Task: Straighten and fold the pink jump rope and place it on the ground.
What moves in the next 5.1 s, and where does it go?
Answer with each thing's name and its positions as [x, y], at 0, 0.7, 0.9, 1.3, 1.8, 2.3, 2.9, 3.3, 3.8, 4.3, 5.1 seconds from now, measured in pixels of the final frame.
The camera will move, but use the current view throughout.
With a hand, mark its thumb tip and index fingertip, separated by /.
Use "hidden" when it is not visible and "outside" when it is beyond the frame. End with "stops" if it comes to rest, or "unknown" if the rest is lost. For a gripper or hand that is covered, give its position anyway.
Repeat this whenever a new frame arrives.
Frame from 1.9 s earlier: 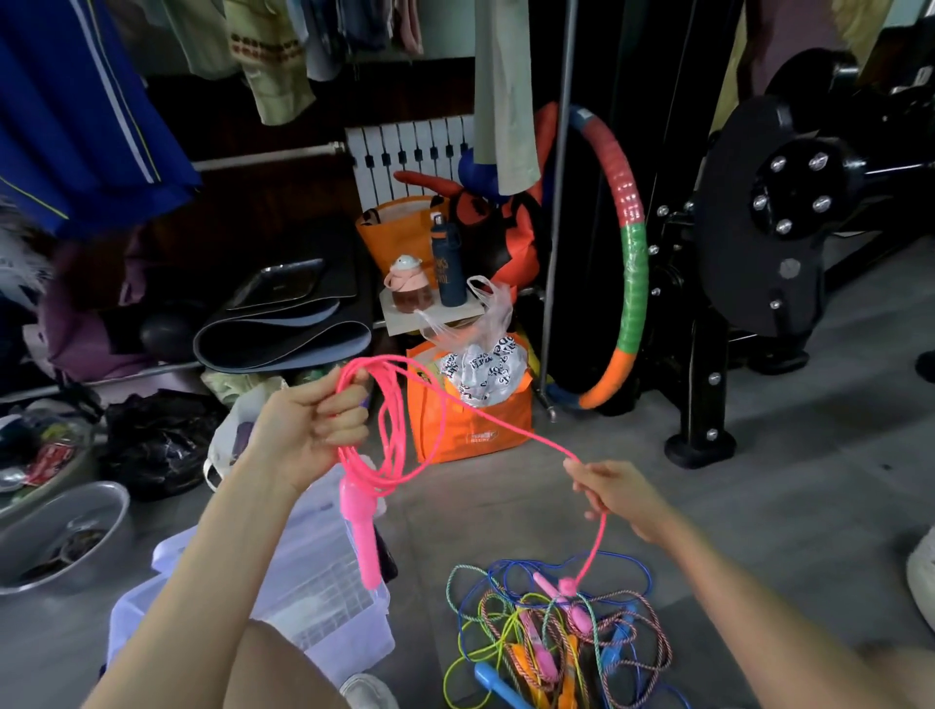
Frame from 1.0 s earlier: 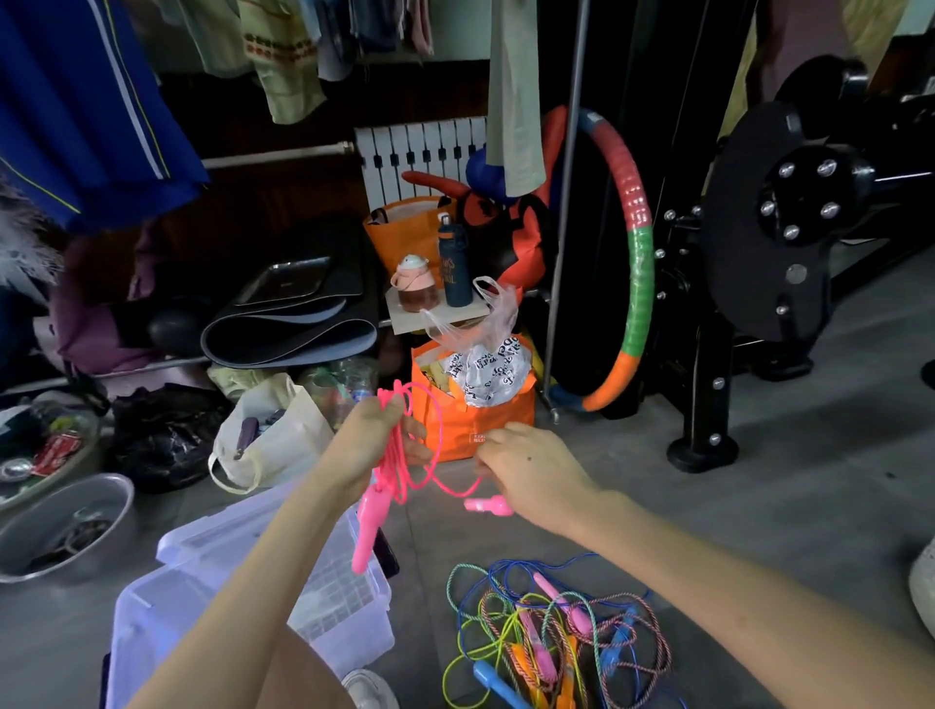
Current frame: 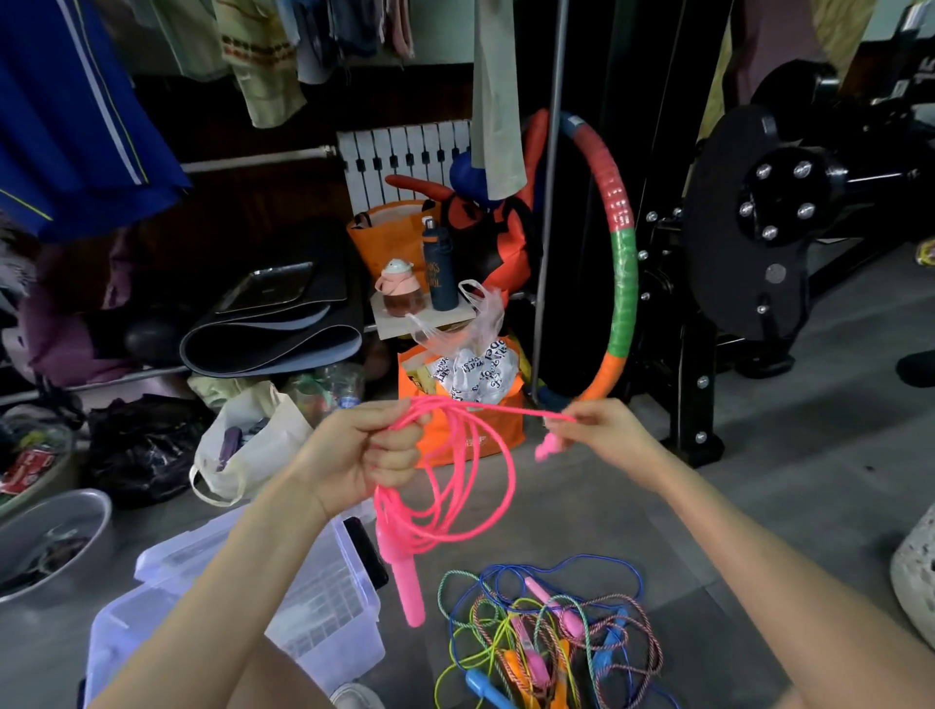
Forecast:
pink jump rope: [443, 475] [353, 436] [375, 460] [420, 470] [463, 482] [470, 524] [497, 497] [467, 529] [474, 515] [462, 510] [470, 504]
left hand: [423, 407]/[436, 423] [330, 386]/[329, 396] [373, 408]/[385, 410] [425, 421]/[427, 438] [455, 438]/[475, 451] [473, 464]/[475, 480] [482, 480]/[475, 488] [457, 449]/[447, 477] [471, 427]/[450, 455] [464, 425]/[448, 454] [471, 448]/[455, 451]
right hand: [547, 430]/[553, 437] [556, 439]/[580, 468] [516, 472]/[524, 467] [460, 510]/[441, 502] [446, 431]/[439, 423] [481, 491]/[450, 458] [530, 479]/[528, 467] [554, 495]/[528, 430] [492, 429]/[498, 401] [495, 417]/[496, 402] [495, 424]/[492, 424]

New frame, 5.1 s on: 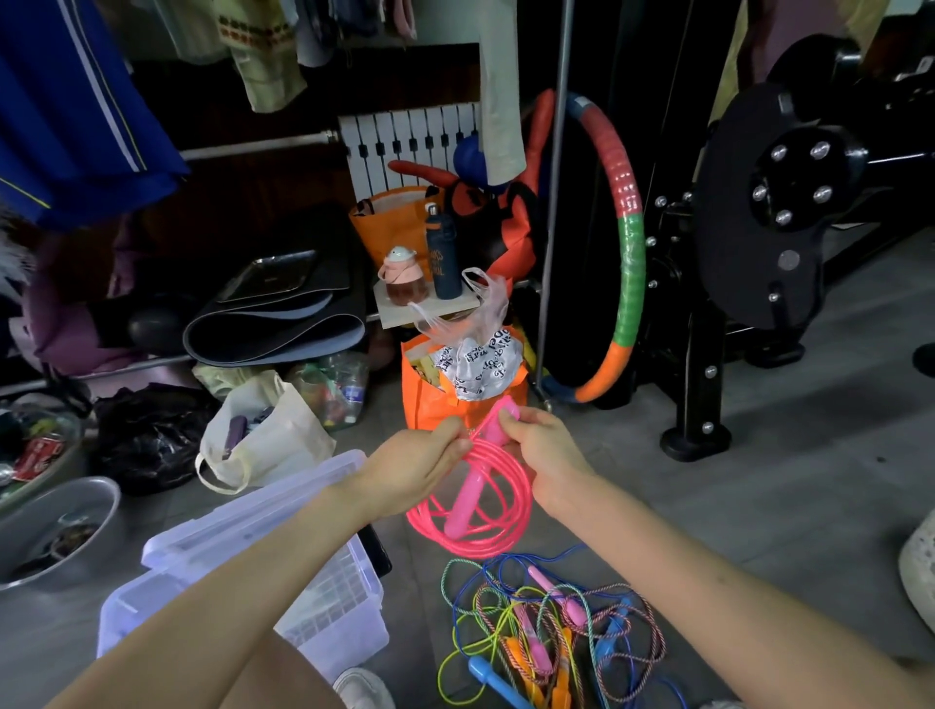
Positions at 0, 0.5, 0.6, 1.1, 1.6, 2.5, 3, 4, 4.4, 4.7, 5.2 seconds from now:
pink jump rope: [470, 497] [483, 480] [475, 470] [473, 453] [450, 434] [494, 529] [474, 469] [491, 461] [496, 456] [508, 492] [494, 447]
left hand: [471, 440]/[455, 443] [482, 427]/[487, 393] [473, 410]/[471, 398] [472, 394]/[447, 408] [432, 358]/[423, 403] [504, 463]/[492, 489] [451, 402]/[433, 445] [451, 415]/[425, 462] [486, 507]/[482, 487] [492, 399]/[489, 382] [463, 351]/[462, 378]
right hand: [496, 415]/[493, 415] [492, 403]/[465, 440] [494, 391]/[470, 440] [466, 467]/[470, 426] [458, 472]/[474, 419] [585, 441]/[552, 423] [528, 561]/[556, 535] [537, 455]/[533, 448] [514, 402]/[518, 418] [475, 441]/[483, 449] [516, 446]/[515, 435]

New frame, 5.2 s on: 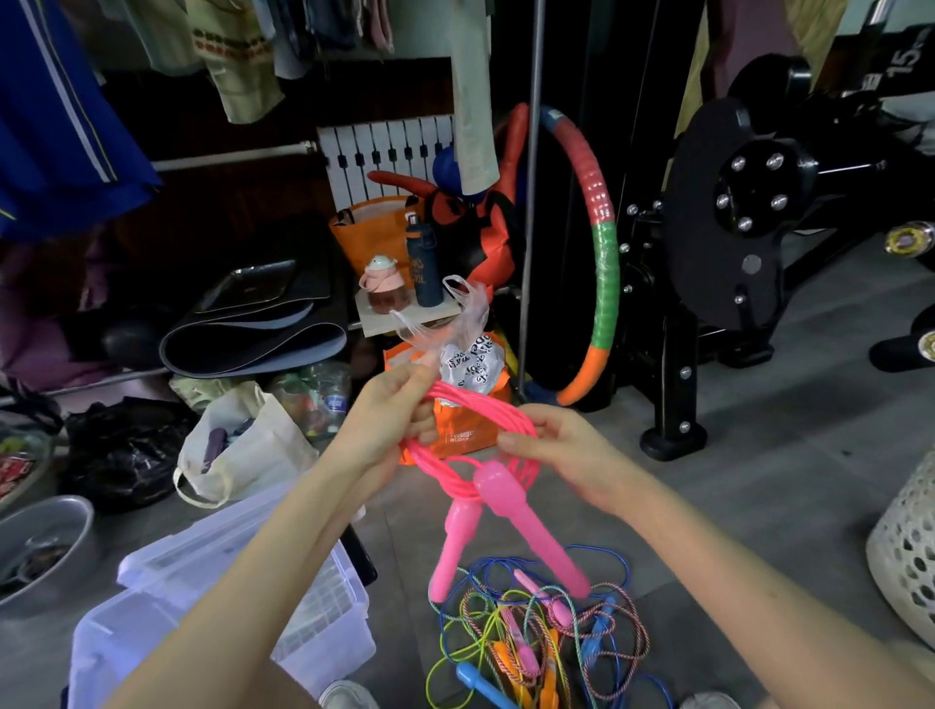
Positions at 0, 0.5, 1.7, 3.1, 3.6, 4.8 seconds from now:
pink jump rope: [473, 446] [475, 431] [415, 384] [458, 419] [457, 392] [475, 428]
left hand: [441, 354]/[441, 380] [480, 439]/[469, 417] [385, 327]/[378, 338] [451, 364]/[438, 373] [446, 368]/[448, 357] [468, 379]/[462, 397]
right hand: [495, 445]/[493, 435] [486, 389]/[484, 401] [496, 478]/[492, 455] [495, 412]/[481, 371] [527, 412]/[480, 338] [504, 431]/[513, 425]

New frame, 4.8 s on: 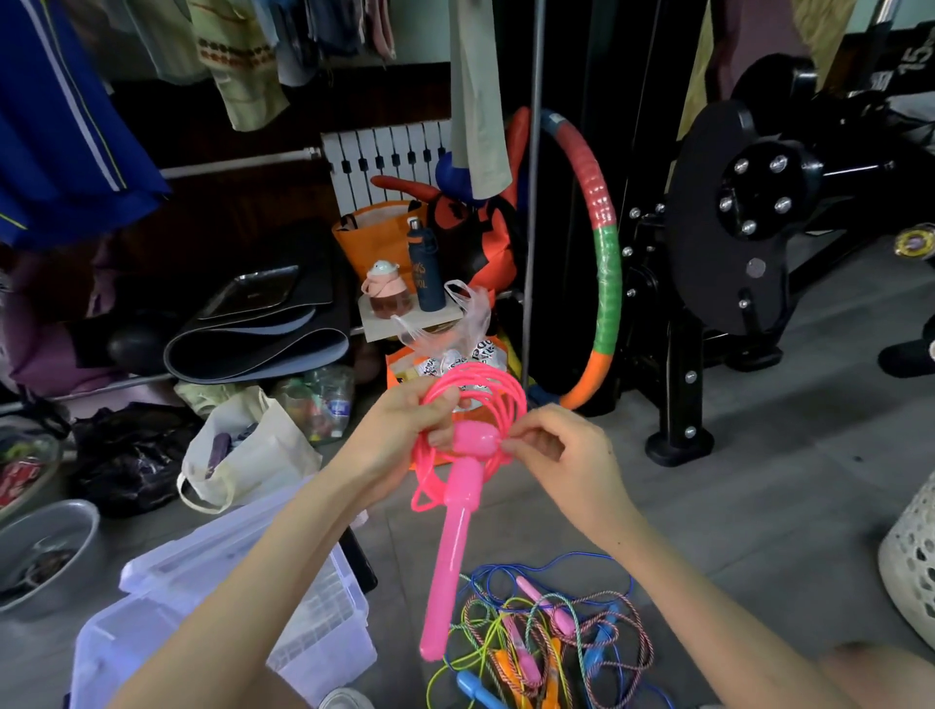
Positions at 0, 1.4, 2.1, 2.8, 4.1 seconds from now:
pink jump rope: [467, 439] [456, 472] [460, 473] [475, 483] [490, 461]
left hand: [461, 389]/[454, 408] [463, 416]/[434, 448] [456, 436]/[448, 437] [451, 472]/[451, 455] [435, 429]/[465, 448]
right hand: [498, 442]/[507, 435] [573, 466]/[550, 445] [559, 517]/[543, 498] [555, 503]/[497, 450] [531, 469]/[528, 482]

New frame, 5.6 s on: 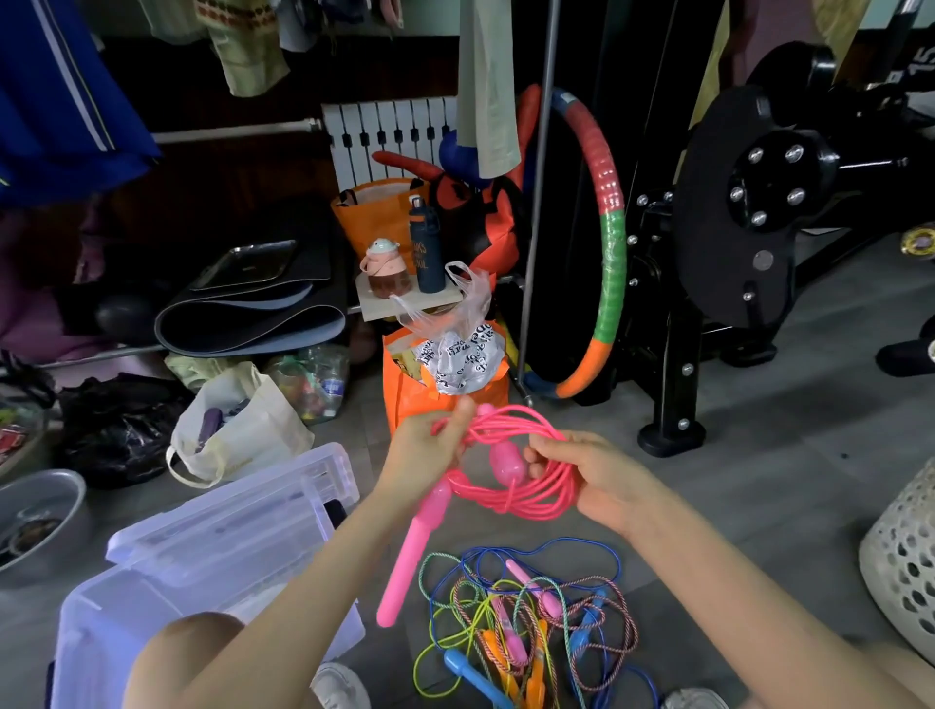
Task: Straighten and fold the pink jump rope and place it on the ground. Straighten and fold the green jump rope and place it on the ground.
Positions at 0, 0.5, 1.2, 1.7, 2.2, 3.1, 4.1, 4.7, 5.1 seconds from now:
pink jump rope: [504, 465] [488, 449] [494, 479] [485, 466] [476, 483] [478, 503] stops
green braided jump rope: [443, 572] [443, 572] [443, 572] [443, 572] [443, 572] [443, 572] [528, 500] [515, 364] [489, 388]
left hand: [478, 401]/[469, 452] [480, 475]/[491, 455] [455, 519]/[432, 528] [435, 484]/[436, 493] [446, 497]/[430, 502] [421, 506]/[416, 492] [513, 544]/[506, 553] [436, 403]/[433, 436] [478, 337]/[479, 366]
right hand: [523, 445]/[526, 456] [498, 408]/[499, 409] [515, 456]/[532, 455] [515, 453]/[518, 454] [503, 481]/[498, 473] [518, 520]/[519, 521] [532, 474]/[528, 479] [603, 331]/[591, 344] [504, 408]/[497, 401]

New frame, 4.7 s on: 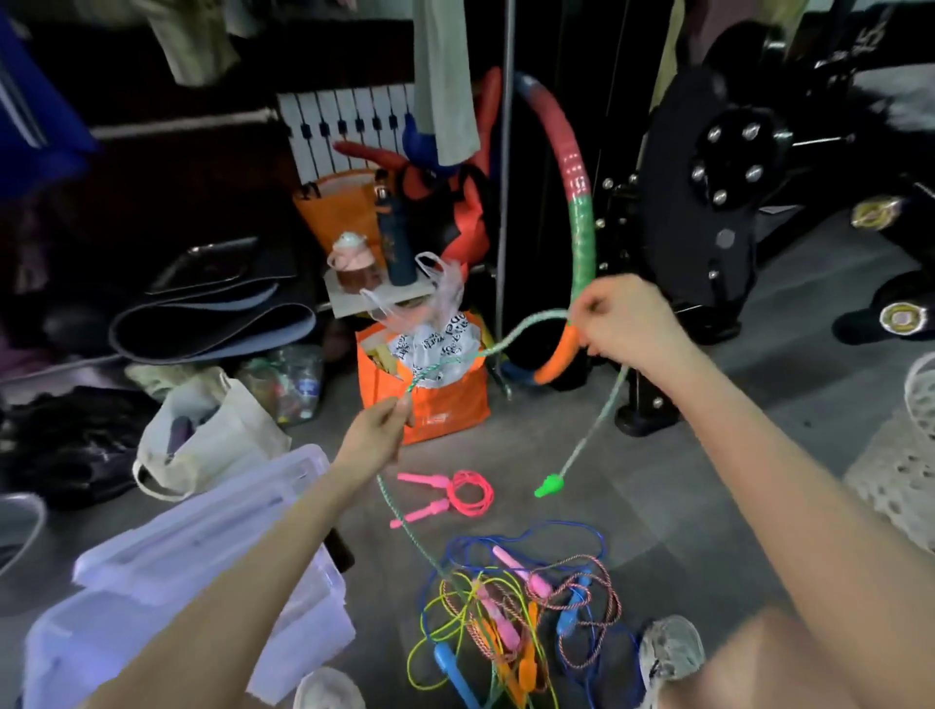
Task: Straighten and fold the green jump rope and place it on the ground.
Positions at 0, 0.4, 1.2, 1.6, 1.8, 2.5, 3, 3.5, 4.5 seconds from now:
green braided jump rope: [489, 351] [462, 381] [460, 330] [493, 364] [515, 385] [517, 423] [470, 437] [420, 424] [456, 452]
left hand: [411, 395]/[409, 429] [450, 326]/[452, 355] [402, 351]/[398, 347] [484, 435]/[503, 441] [439, 470]/[449, 486] [450, 476]/[452, 501] [346, 424]/[353, 448] [368, 414]/[395, 398] [441, 427]/[479, 434]
right hand: [574, 313]/[563, 327] [480, 396]/[472, 389] [473, 297]/[467, 304] [496, 246]/[494, 261] [582, 284]/[580, 298] [572, 380]/[566, 393] [587, 463]/[588, 464] [526, 483]/[518, 460] [479, 377]/[470, 373]

